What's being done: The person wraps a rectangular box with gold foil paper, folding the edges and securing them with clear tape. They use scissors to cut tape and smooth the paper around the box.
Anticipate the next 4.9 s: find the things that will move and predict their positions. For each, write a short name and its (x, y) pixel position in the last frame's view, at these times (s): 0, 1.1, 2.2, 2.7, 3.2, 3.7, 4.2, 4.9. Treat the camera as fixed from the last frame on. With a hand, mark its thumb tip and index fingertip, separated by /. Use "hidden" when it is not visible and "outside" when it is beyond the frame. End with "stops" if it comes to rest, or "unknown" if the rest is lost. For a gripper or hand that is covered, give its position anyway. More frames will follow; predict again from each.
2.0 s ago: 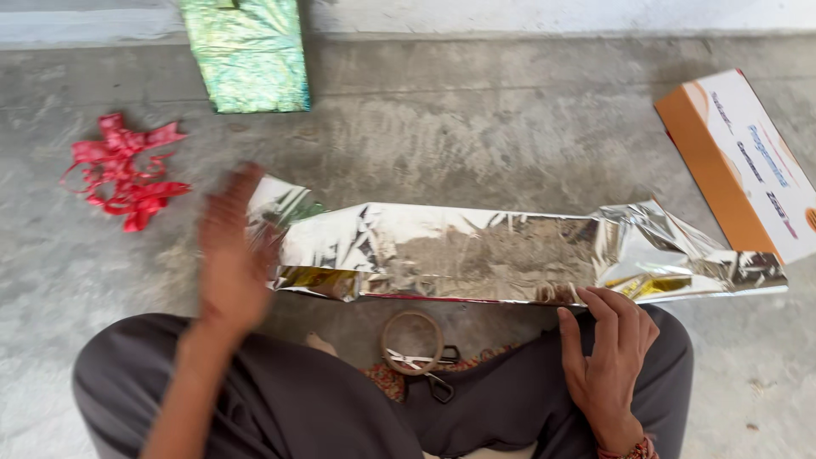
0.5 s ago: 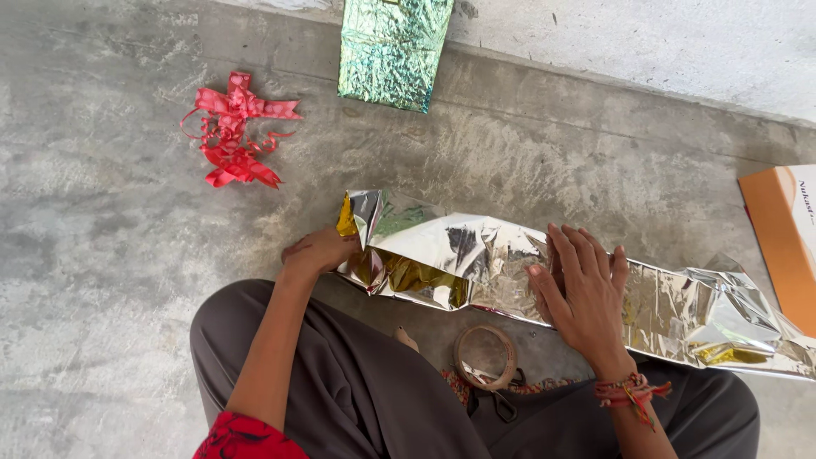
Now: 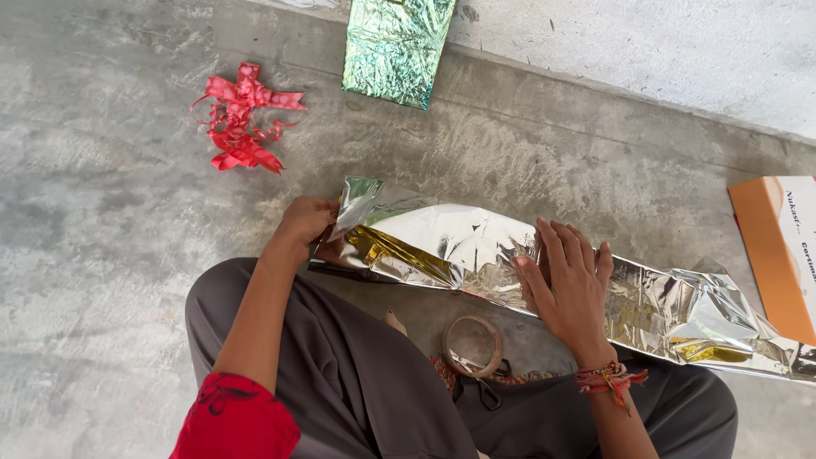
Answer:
long box wrapped in silver-gold foil: (580, 288) (568, 282) (582, 276) (610, 247) (640, 247) (568, 210) (643, 217) (667, 248)
left hand: (338, 217)/(346, 208) (366, 209)/(368, 201) (334, 194)/(333, 157) (418, 273)/(399, 222) (507, 310)/(502, 276) (522, 306)/(518, 273) (505, 330)/(501, 300) (396, 246)/(404, 250)
right hand: (525, 262)/(543, 223) (361, 255)/(351, 229) (503, 308)/(504, 201) (571, 279)/(623, 134) (517, 306)/(592, 205) (539, 303)/(672, 273) (594, 316)/(784, 277) (600, 287)/(572, 202)

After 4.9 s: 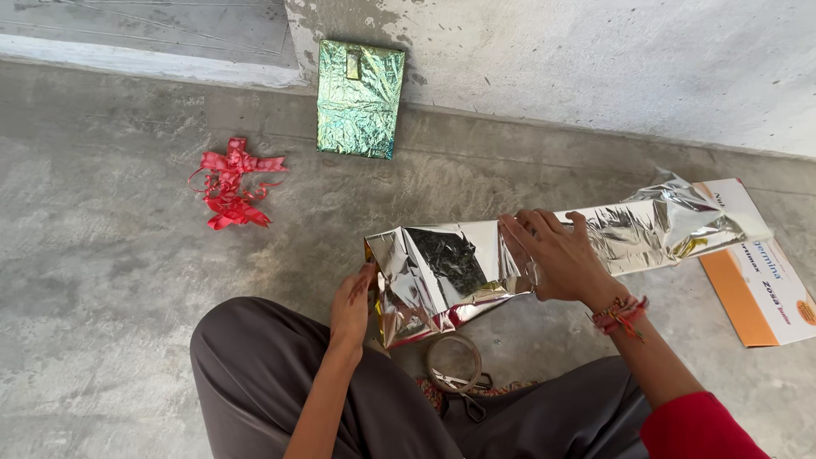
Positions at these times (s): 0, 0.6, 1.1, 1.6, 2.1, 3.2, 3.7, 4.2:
long box wrapped in silver-gold foil: (587, 242) (566, 232) (554, 229) (554, 226) (554, 222) (557, 222) (544, 211) (541, 212)
left hand: (364, 274)/(373, 278) (381, 269)/(366, 262) (380, 256)/(381, 255) (391, 251)/(375, 244) (374, 236)/(380, 238) (390, 236)/(388, 238) (376, 240)/(368, 225) (365, 244)/(353, 223)
right hand: (543, 285)/(505, 216) (476, 275)/(477, 212) (446, 264)/(441, 247) (446, 266)/(440, 250) (457, 294)/(445, 276) (454, 265)/(457, 262) (442, 288)/(430, 266) (480, 260)/(486, 215)

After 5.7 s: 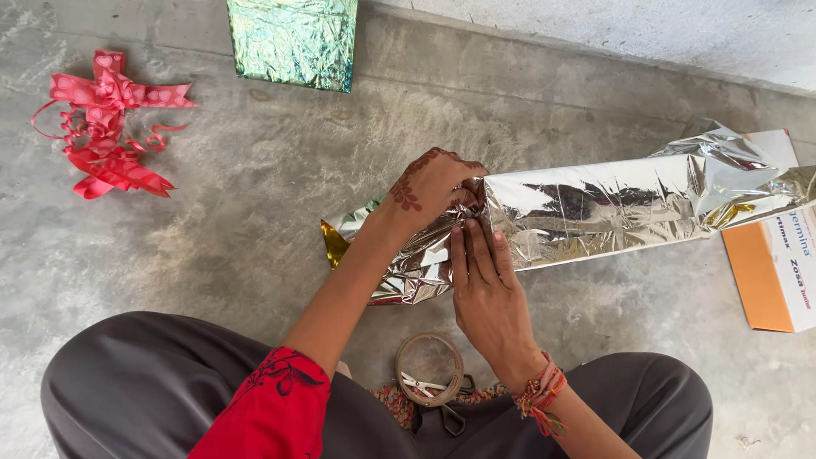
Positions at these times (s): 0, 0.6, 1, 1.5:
left hand: (470, 196)/(481, 182) (463, 198)/(469, 159) (380, 213)/(391, 201) (382, 210)/(364, 175)
right hand: (461, 277)/(462, 227) (482, 213)/(493, 163) (474, 202)/(472, 179) (467, 202)/(468, 180)

